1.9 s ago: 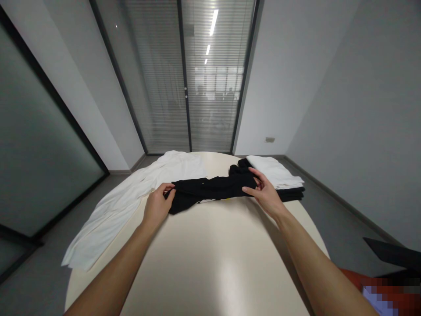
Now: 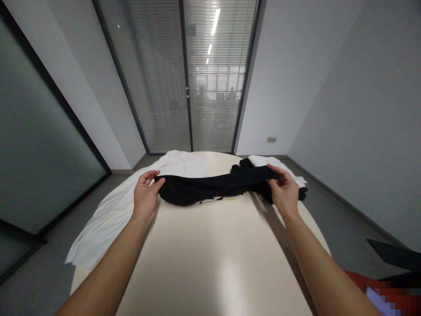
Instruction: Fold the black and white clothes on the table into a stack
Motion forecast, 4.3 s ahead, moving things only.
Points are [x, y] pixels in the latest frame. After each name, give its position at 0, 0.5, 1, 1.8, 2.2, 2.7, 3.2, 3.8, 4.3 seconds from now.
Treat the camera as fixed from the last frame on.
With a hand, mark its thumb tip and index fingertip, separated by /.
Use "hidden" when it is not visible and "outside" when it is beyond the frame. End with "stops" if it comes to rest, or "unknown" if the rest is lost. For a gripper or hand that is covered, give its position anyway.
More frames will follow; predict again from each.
black T-shirt with white lettering: [214, 187] [214, 186] [221, 188] [220, 214] [218, 223] [215, 229] [213, 236] [215, 239] [214, 242]
left hand: [165, 179]/[155, 173] [155, 176]/[146, 170] [166, 179]/[162, 177] [187, 219]/[191, 215] [193, 210]/[194, 200] [191, 225]/[192, 218] [199, 208]/[198, 193] [197, 206]/[193, 217] [192, 207]/[190, 188]
right hand: [266, 174]/[269, 166] [267, 174]/[274, 176] [283, 170]/[286, 172] [267, 204]/[268, 207] [253, 220]/[240, 210] [245, 254]/[223, 229] [249, 304]/[221, 282] [230, 217]/[227, 214] [226, 222]/[221, 222]

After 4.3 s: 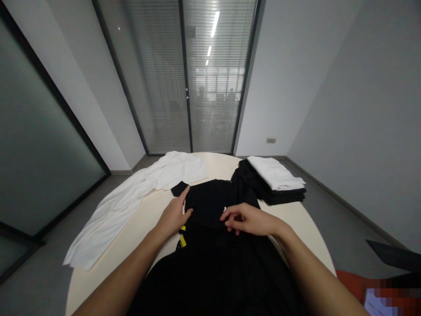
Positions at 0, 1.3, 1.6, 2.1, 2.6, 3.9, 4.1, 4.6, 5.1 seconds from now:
left hand: [191, 208]/[190, 189] [178, 191]/[172, 199] [178, 199]/[174, 181] [184, 198]/[177, 193] [184, 207]/[187, 207] [175, 189]/[175, 186] [177, 187]/[177, 186] [181, 187]/[179, 187] [175, 192]/[175, 171]
right hand: [225, 223]/[221, 223] [233, 229]/[235, 232] [234, 201]/[228, 196] [242, 193]/[246, 183] [242, 199]/[242, 198] [250, 186]/[249, 185] [251, 184]/[249, 182] [248, 188]/[248, 187] [249, 182]/[250, 175]

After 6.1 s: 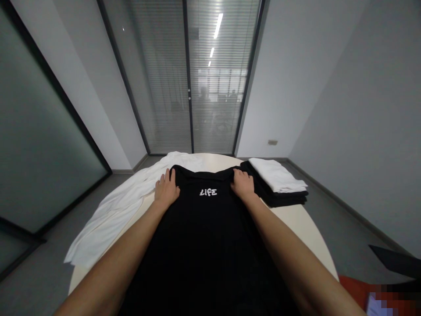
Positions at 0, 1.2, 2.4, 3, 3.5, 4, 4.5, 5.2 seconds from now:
black T-shirt with white lettering: [208, 233] [205, 234] [206, 234] [206, 236] [207, 235] [207, 240] stops
left hand: [177, 186]/[174, 170] [150, 175]/[148, 170] [191, 193]/[193, 193] outside/[252, 314] outside/[243, 315] outside/[253, 315] outside [192, 212]/[201, 203]
right hand: [233, 182]/[234, 170] [231, 183]/[231, 176] [219, 186]/[220, 183] [228, 191]/[225, 189] [229, 192]/[225, 192] [228, 197]/[225, 196] [227, 200]/[225, 198] [194, 243]/[192, 237]

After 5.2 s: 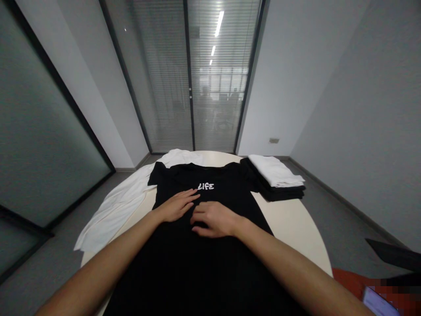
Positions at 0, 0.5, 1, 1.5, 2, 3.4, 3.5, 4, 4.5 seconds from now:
black T-shirt with white lettering: [206, 232] [205, 230] [206, 228] [206, 228] [205, 225] [206, 222] [206, 223] [206, 224] hidden
left hand: [193, 205]/[201, 197] [191, 200]/[196, 192] [189, 191]/[187, 184] [194, 189]/[191, 181] stops
right hand: [194, 231]/[193, 226] outside outside [184, 260]/[170, 240] [217, 185]/[215, 184] [237, 165]/[239, 162] [244, 167]/[245, 166] [249, 167]/[248, 161] unknown

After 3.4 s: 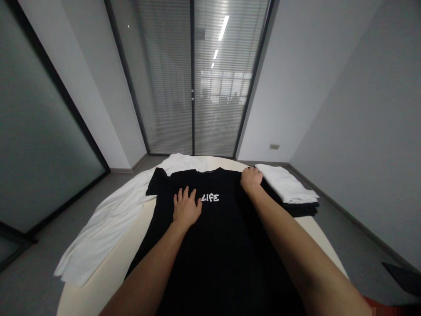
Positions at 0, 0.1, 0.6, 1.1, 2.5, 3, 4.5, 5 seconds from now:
right hand: [245, 176]/[246, 172] [253, 179]/[253, 177] [259, 180]/[257, 172] unknown

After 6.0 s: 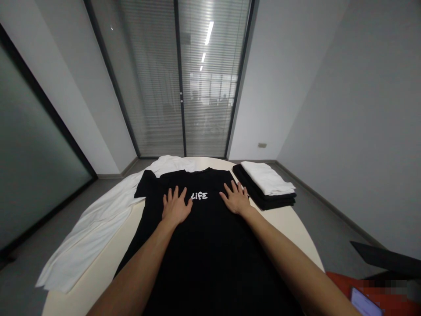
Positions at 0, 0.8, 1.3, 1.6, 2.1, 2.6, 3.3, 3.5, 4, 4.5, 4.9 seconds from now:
black T-shirt with white lettering: [200, 239] [202, 241] [204, 244] [202, 244] [199, 246] [200, 245] [199, 243] [200, 243] [200, 243] [198, 246] [198, 248]
left hand: [190, 199]/[185, 188] [209, 219]/[212, 204] [211, 261]/[216, 249] [197, 274]/[200, 266] [192, 274]/[192, 278] [168, 217]/[170, 210] [149, 204]/[151, 195] [153, 205]/[153, 196] [154, 207]/[155, 204] [149, 212]/[154, 208] [143, 214]/[150, 209]
right hand: [220, 193]/[225, 184] [240, 198]/[237, 191] [240, 197]/[238, 189] [240, 197]/[238, 190] [240, 197]/[237, 190] [237, 196]/[236, 191] [242, 193]/[235, 188] [234, 195]/[230, 190] outside outside outside

